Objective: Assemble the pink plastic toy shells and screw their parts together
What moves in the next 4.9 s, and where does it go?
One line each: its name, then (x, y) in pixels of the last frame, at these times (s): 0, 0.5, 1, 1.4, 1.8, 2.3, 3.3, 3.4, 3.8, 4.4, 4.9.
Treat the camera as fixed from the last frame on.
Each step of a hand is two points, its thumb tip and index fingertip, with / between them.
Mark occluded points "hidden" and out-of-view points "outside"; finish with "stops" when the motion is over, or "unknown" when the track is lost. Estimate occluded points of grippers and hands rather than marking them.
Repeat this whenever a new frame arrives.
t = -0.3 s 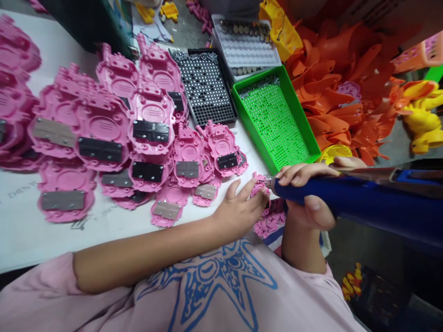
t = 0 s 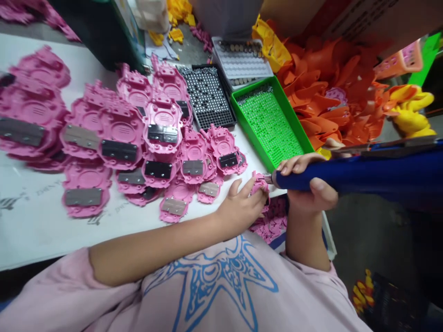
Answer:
blue electric screwdriver: (360, 175) (413, 191) (411, 153) (412, 153) (412, 173) (376, 179) (375, 179) (389, 186) (417, 153) (418, 154) (435, 163)
pink shell with black plate: (224, 149) (224, 148) (253, 173) (257, 188) stops
left hand: (264, 212)/(269, 193) (243, 178)/(249, 163) (260, 197)/(268, 187) (261, 209)/(266, 201) stops
right hand: (310, 183)/(302, 171) (404, 188)/(393, 176) (346, 152)/(344, 143) (339, 153)/(338, 147) (406, 172)/(383, 165) (340, 180)/(325, 169) (329, 186)/(318, 173) (372, 186)/(357, 175) (339, 154)/(347, 143) (337, 154)/(340, 148) (362, 162)/(361, 150)

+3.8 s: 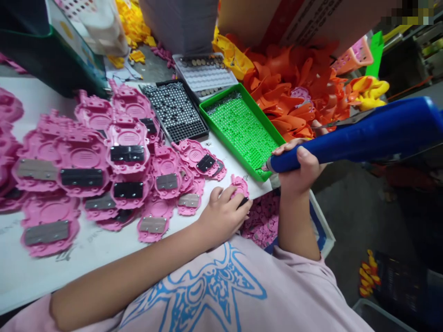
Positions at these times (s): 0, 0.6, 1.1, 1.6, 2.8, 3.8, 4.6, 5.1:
blue electric screwdriver: (356, 140) (357, 141) (368, 147) (358, 142) (344, 171) (304, 166) (315, 178) (349, 146)
pink shell with black plate: (239, 190) (240, 191) (239, 190) (241, 190) (239, 190) (236, 190) (245, 206) hidden
left hand: (246, 215)/(251, 204) (247, 215)/(251, 204) (246, 213)/(251, 203) (246, 214)/(252, 203) (248, 216)/(252, 203) (246, 213)/(252, 204) (255, 235)/(262, 212) (218, 170)/(219, 163)
right hand: (298, 149)/(305, 139) (296, 150)/(300, 143) (316, 154)/(315, 144) (299, 153)/(308, 137) (347, 177)/(331, 167) (277, 176)/(269, 166) (308, 184)/(297, 173) (304, 152)/(308, 143)

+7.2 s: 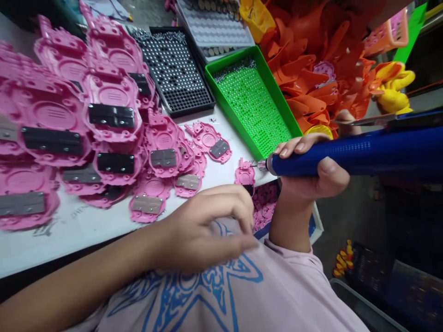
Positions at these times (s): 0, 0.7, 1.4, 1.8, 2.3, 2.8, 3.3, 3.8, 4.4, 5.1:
blue electric screwdriver: (356, 157) (350, 157) (337, 160) (336, 151) (375, 140) (375, 133) (389, 146) (351, 156) (332, 159) (388, 145)
pink shell with gray plate: (213, 143) (213, 143) (213, 143) (213, 143) (213, 143) (213, 143) (213, 143) (213, 143) (213, 143) (202, 143)
right hand: (322, 162)/(315, 149) (320, 163)/(308, 151) (299, 165)/(288, 159) (297, 161)/(292, 150) (338, 136)/(342, 122) (330, 135)/(340, 122) (393, 145)/(407, 111) (313, 159)/(305, 148) (278, 168)/(274, 156) (356, 140)/(359, 122)

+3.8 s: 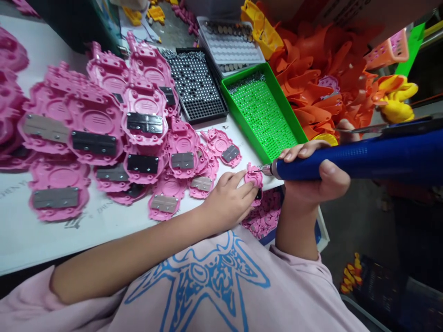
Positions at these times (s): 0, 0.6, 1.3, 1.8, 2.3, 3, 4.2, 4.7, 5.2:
blue electric screwdriver: (360, 161) (342, 164) (394, 153) (386, 146) (376, 150) (357, 158) (382, 151) stops
pink shell with gray plate: (224, 148) (224, 148) (220, 146) (244, 172) (243, 173) (247, 178) stops
left hand: (252, 204)/(258, 189) (252, 200)/(259, 188) (252, 191)/(248, 162) (254, 195)/(257, 190) (251, 196)/(256, 188) (254, 201)/(257, 195) stops
right hand: (324, 164)/(317, 154) (292, 171)/(287, 161) (363, 147)/(366, 131) (343, 146)/(353, 131) unknown

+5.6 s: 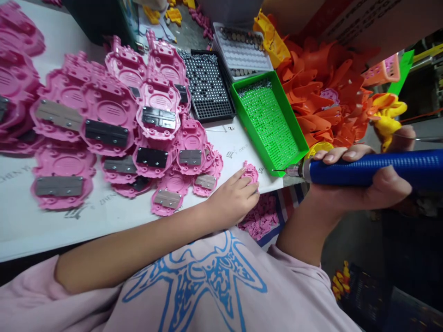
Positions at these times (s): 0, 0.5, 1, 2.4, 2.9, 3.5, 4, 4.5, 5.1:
blue electric screwdriver: (374, 171) (349, 158) (345, 160) (414, 263) (392, 251) outside (407, 141) (394, 140) (403, 152)
pink shell with gray plate: (250, 177) (250, 177) (250, 177) (264, 196) hidden hidden hidden hidden hidden
pink shell with black plate: (159, 107) (159, 107) (159, 107) (159, 107) (159, 107) (160, 99) (264, 179) (249, 172) (248, 172)
left hand: (251, 203)/(258, 196) (253, 203)/(258, 197) (254, 202)/(259, 197) (259, 221)/(269, 213) (232, 182)/(242, 166) (159, 137)/(169, 115) (257, 204)/(265, 194) (243, 194)/(251, 186) (240, 193)/(250, 186)
right hand: (381, 172)/(399, 140) (321, 158)/(318, 153) (306, 160)/(301, 156) (344, 247)/(366, 224) (347, 243)/(369, 217) (393, 163)/(406, 158) (350, 141)/(356, 137) (340, 140)/(349, 137) (379, 148)/(374, 142)

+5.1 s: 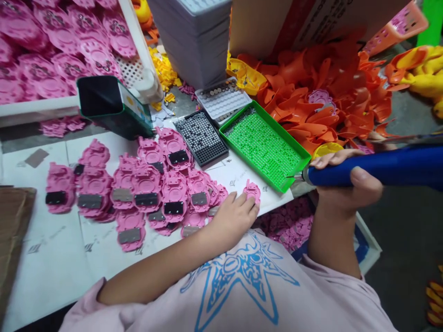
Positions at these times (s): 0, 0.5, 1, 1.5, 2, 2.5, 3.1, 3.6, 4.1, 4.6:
blue electric screwdriver: (374, 170) (329, 173) (317, 171) (307, 183) (353, 173) (370, 155) (364, 153) (368, 166) (361, 158) (362, 158)
right hand: (350, 168)/(346, 162) (299, 182)/(290, 172) (285, 182)/(277, 173) (258, 195)/(269, 170) (319, 178)/(312, 166) (330, 159)/(339, 146) (325, 159)/(332, 150) (340, 167)/(343, 156) (325, 162)/(334, 151) (330, 163)/(342, 144)

